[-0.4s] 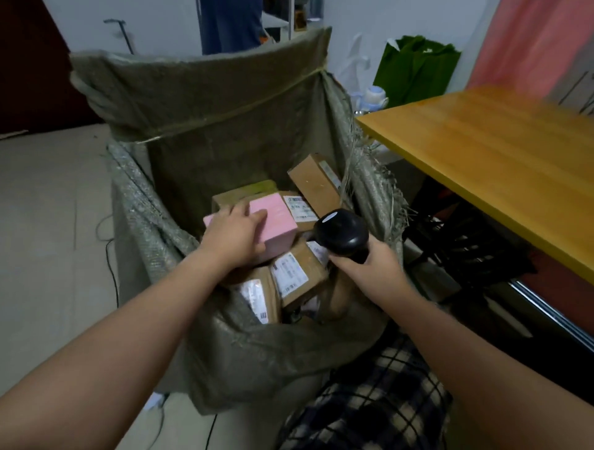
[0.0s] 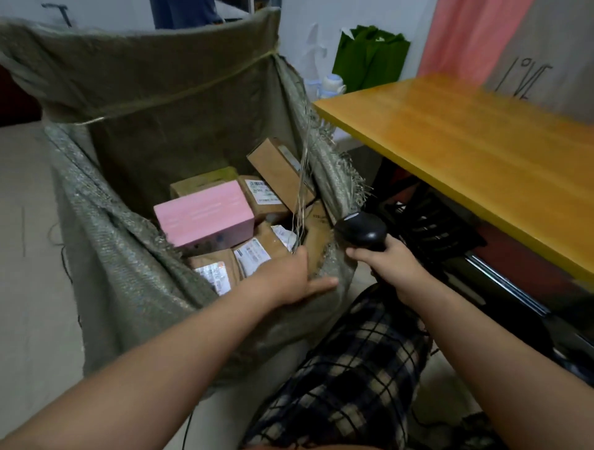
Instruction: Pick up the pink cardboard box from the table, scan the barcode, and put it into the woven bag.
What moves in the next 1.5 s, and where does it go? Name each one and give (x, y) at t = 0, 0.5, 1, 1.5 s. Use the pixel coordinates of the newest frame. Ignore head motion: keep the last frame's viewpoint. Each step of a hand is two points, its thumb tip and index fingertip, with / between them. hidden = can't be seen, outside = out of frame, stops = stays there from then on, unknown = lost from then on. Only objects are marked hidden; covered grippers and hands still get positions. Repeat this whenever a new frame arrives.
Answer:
black barcode scanner: (363, 235) (367, 233) (408, 187) (431, 235)
large gray-green woven bag: (190, 204) (196, 213) (213, 201) (213, 213)
left hand: (337, 281)/(305, 266) (295, 221)/(290, 222) (353, 134)/(367, 128) (371, 223)/(373, 213)
right hand: (344, 250)/(352, 239) (343, 240)/(354, 232) (378, 192)/(393, 175) (407, 248)/(422, 233)

